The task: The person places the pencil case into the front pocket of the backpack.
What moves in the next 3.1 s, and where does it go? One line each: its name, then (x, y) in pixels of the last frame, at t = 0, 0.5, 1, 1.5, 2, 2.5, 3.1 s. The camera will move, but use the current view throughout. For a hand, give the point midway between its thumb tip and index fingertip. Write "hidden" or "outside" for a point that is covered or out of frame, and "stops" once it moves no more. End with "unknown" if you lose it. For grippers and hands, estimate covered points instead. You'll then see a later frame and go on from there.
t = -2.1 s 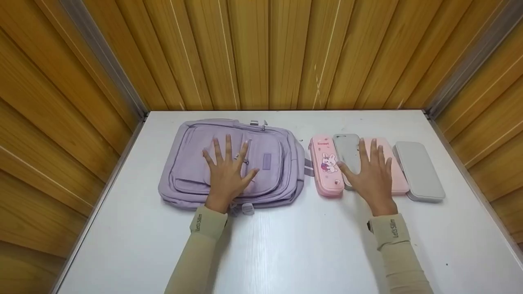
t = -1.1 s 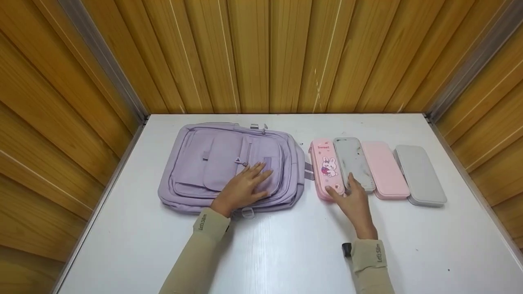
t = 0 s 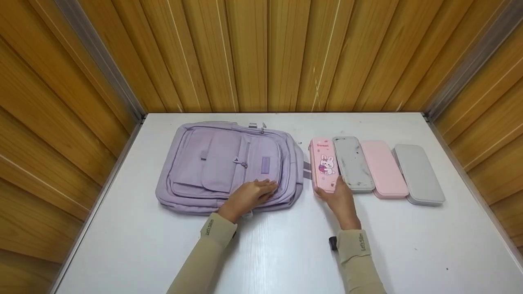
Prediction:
pink bunny pencil case: (324, 166) (324, 165) (323, 164) (323, 161) (322, 155) (319, 148) (307, 143)
left hand: (279, 192) (276, 184) (264, 172) (243, 162) (220, 159) (212, 160) (211, 161)
right hand: (333, 184) (334, 184) (335, 183) (337, 179) (339, 176) (339, 169) (334, 159)

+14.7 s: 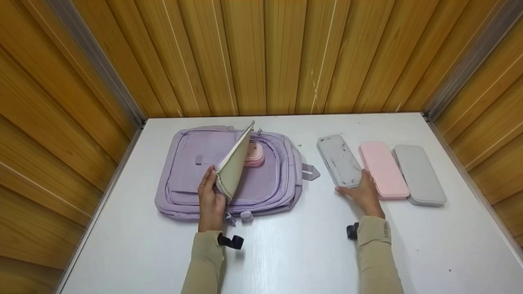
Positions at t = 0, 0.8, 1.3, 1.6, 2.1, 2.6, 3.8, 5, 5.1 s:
smudged gray pencil case: (339, 162) (339, 161) (337, 159) (336, 157) (329, 151) (317, 151) (283, 172) (266, 175) (265, 175)
right hand: (355, 181) (356, 180) (355, 179) (356, 178) (352, 171) (343, 169) (315, 174) (295, 175) (294, 175)

